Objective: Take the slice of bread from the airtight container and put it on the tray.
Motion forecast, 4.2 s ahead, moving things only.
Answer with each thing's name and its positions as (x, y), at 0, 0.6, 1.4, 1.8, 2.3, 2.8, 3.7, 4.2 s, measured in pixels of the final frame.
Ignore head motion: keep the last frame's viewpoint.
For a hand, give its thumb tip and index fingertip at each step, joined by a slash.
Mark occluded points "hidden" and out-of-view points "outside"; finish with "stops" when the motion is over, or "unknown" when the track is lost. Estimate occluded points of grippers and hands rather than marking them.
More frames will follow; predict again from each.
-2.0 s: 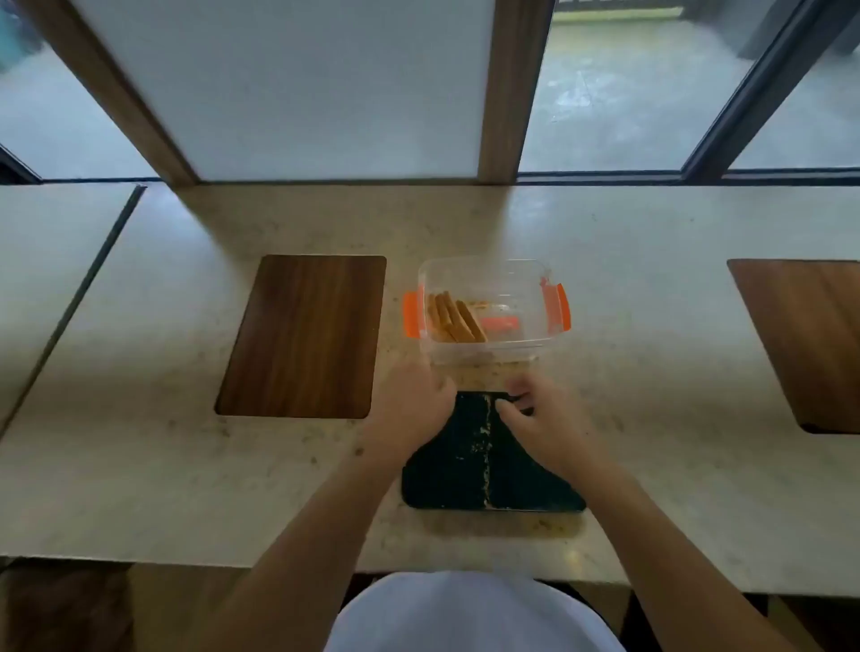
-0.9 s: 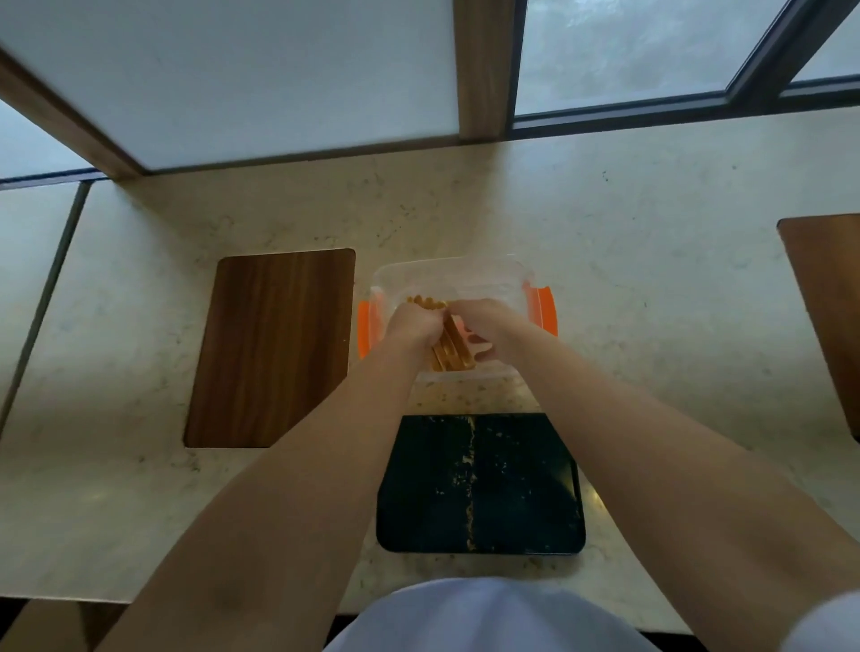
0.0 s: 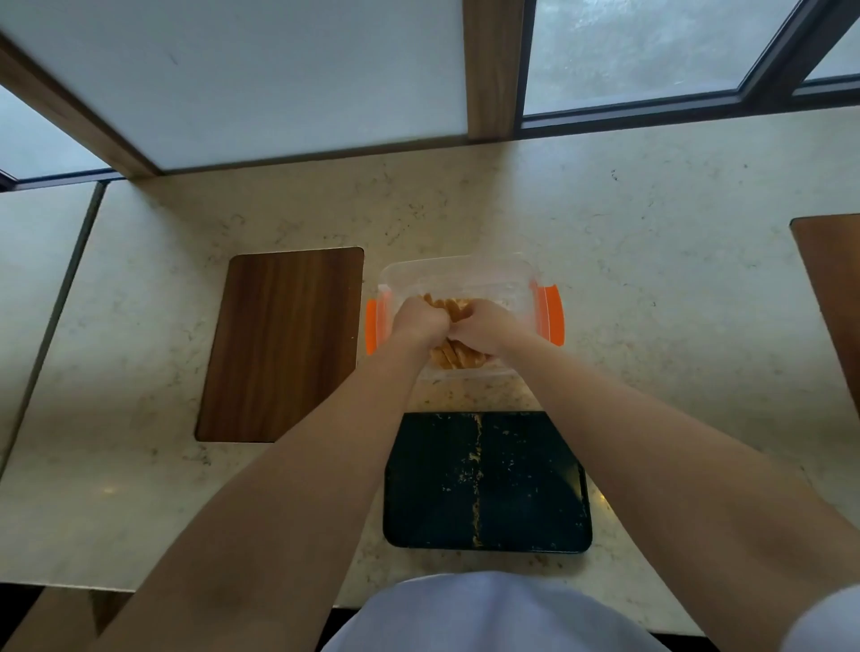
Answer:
slice of bread: (464, 350) (491, 295) (441, 483) (431, 447) (422, 445) (420, 447) (411, 463) (411, 463)
slice of bread: (451, 350) (467, 313) (397, 496) (372, 495) (368, 497) (370, 500) (399, 482) (423, 492)
left hand: (433, 324)/(441, 325) (481, 284)/(446, 286) (411, 471)/(382, 452) (383, 469)/(342, 451) (379, 473)/(335, 455) (384, 476)/(340, 456) (396, 455)/(370, 441) (390, 482)/(396, 497)
right hand: (443, 326)/(452, 337) (475, 304)/(480, 294) (451, 472)/(449, 462) (446, 456)/(451, 454) (438, 457)/(451, 454) (437, 478)/(462, 440) (433, 518)/(430, 487) (459, 488)/(460, 483)

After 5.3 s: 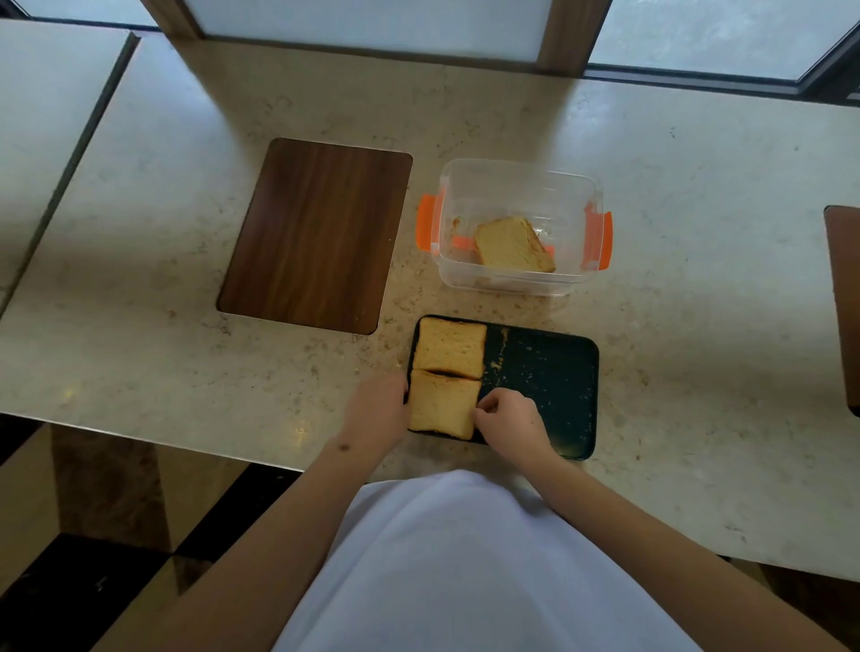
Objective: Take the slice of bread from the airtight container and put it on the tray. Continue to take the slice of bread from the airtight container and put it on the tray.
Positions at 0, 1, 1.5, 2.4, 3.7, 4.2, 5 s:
slice of bread: hidden hidden hidden (520, 249) (553, 394) (579, 394) (575, 397)
slice of bread: (511, 246) (511, 246) (511, 246) (512, 249) (523, 384) (544, 383) (535, 387)
left hand: (401, 397)/(404, 393) (450, 372)/(447, 371) (515, 192)/(493, 209) (501, 223)/(503, 234) (555, 367)/(499, 329) (582, 358)/(526, 349) (582, 354)/(556, 374)
right hand: (478, 409)/(478, 407) (474, 386)/(474, 365) (518, 198)/(526, 199) (529, 229)/(535, 234) (523, 372)/(536, 353) (570, 379)/(561, 361) (558, 370)/(550, 364)

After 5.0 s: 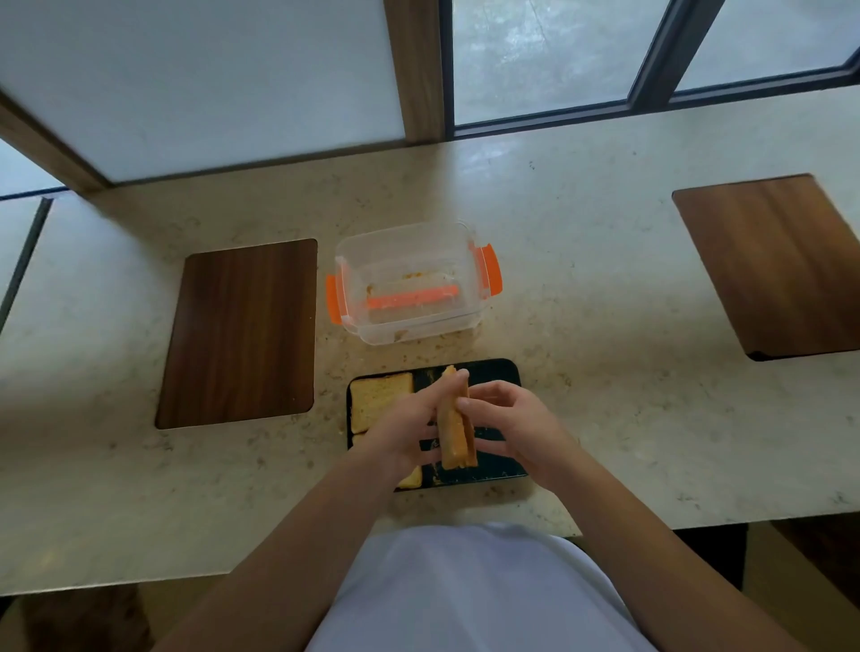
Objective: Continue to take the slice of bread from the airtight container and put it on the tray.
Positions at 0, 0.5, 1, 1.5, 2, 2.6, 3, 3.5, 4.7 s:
slice of bread: (465, 419) (463, 425) (467, 442) (485, 391) (480, 403) (483, 389) stops
slice of bread: (450, 418) (451, 422) (436, 421) (418, 426) (420, 429) (421, 429) (425, 432) (458, 409) (489, 445)
left hand: (472, 378)/(469, 401) (465, 383)/(455, 400) (448, 387)/(439, 399) (424, 392)/(424, 403) (425, 394)/(426, 404) (425, 394)/(425, 404) (429, 396)/(428, 406) (443, 365)/(442, 385) (459, 437)/(449, 415)
right hand: (455, 398)/(457, 393) (472, 399)/(464, 401) (470, 419)/(481, 418) (503, 392)/(502, 394) (466, 421)/(475, 434) (470, 408)/(476, 410) (476, 415)/(479, 427) (468, 423)/(469, 408) (512, 428)/(512, 401)

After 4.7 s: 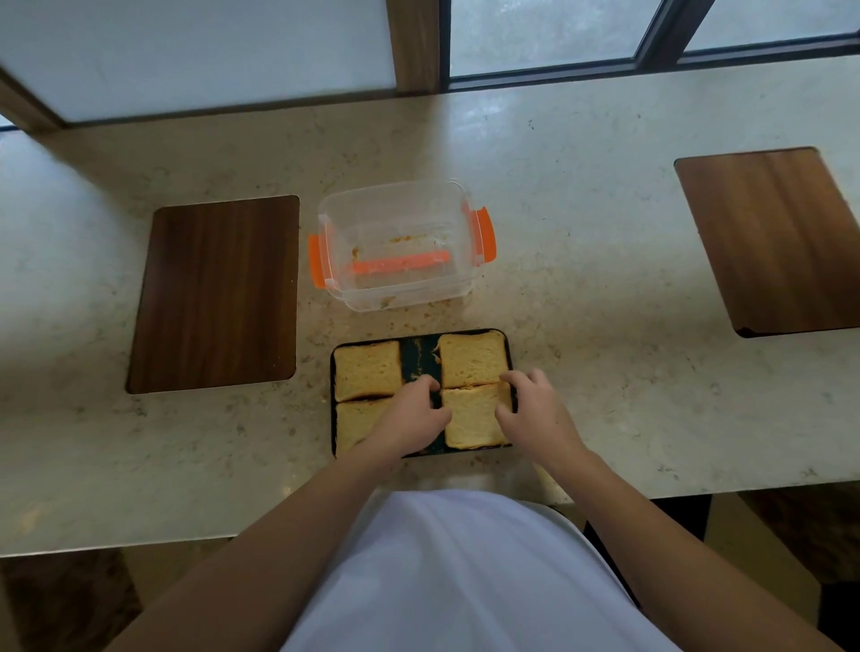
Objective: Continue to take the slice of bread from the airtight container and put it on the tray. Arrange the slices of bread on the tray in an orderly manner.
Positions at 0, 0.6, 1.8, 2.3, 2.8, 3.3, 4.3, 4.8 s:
slice of bread: (361, 425) (361, 425) (361, 425) (361, 425) (361, 425) (368, 431) (379, 430) (379, 430)
left hand: (446, 408)/(437, 385) (451, 402)/(439, 384) (441, 513)/(426, 466) (424, 628)/(407, 567) (376, 556)/(357, 500) (344, 469)/(348, 480) (354, 404)/(353, 396) (372, 397)/(353, 373)
right hand: (500, 399)/(501, 372) (500, 403)/(503, 383) (463, 523)/(473, 474) (471, 605)/(477, 540) (421, 532)/(430, 477) (385, 457)/(405, 427) (393, 399)/(408, 370) (399, 398)/(424, 370)

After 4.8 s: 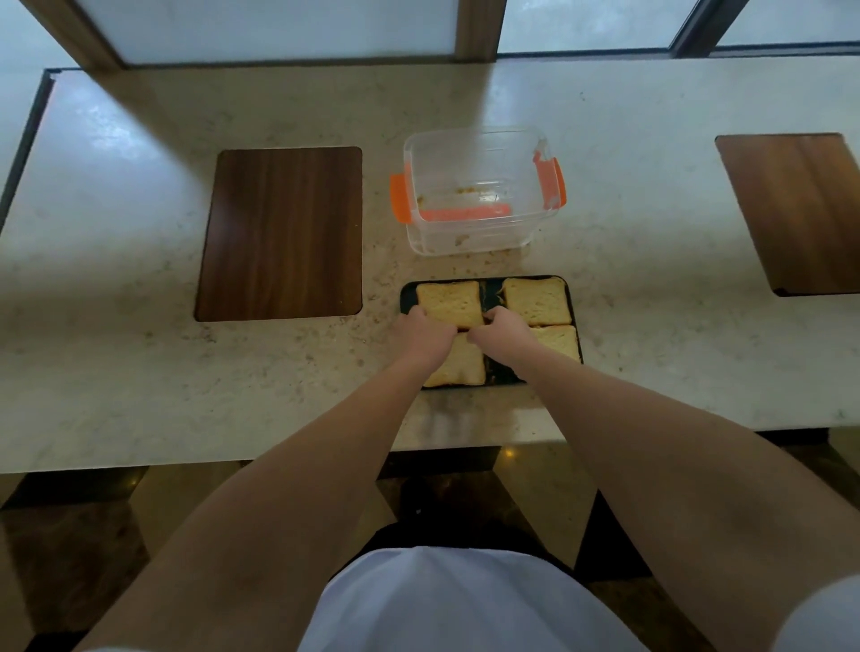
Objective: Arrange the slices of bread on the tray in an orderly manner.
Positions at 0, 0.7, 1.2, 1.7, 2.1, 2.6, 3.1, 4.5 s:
left hand: (449, 325)/(422, 309) (520, 308)/(501, 291) (524, 310)/(500, 299) (533, 344)/(503, 333) (533, 345)/(504, 335) (527, 318)/(496, 303) (535, 314)/(504, 305) (463, 333)/(455, 316)
right hand: (468, 332)/(487, 312) (549, 317)/(564, 299) (570, 326)/(572, 308) (566, 355)/(570, 336) (563, 354)/(570, 338) (564, 333)/(564, 316) (549, 332)/(556, 313) (486, 330)/(500, 307)

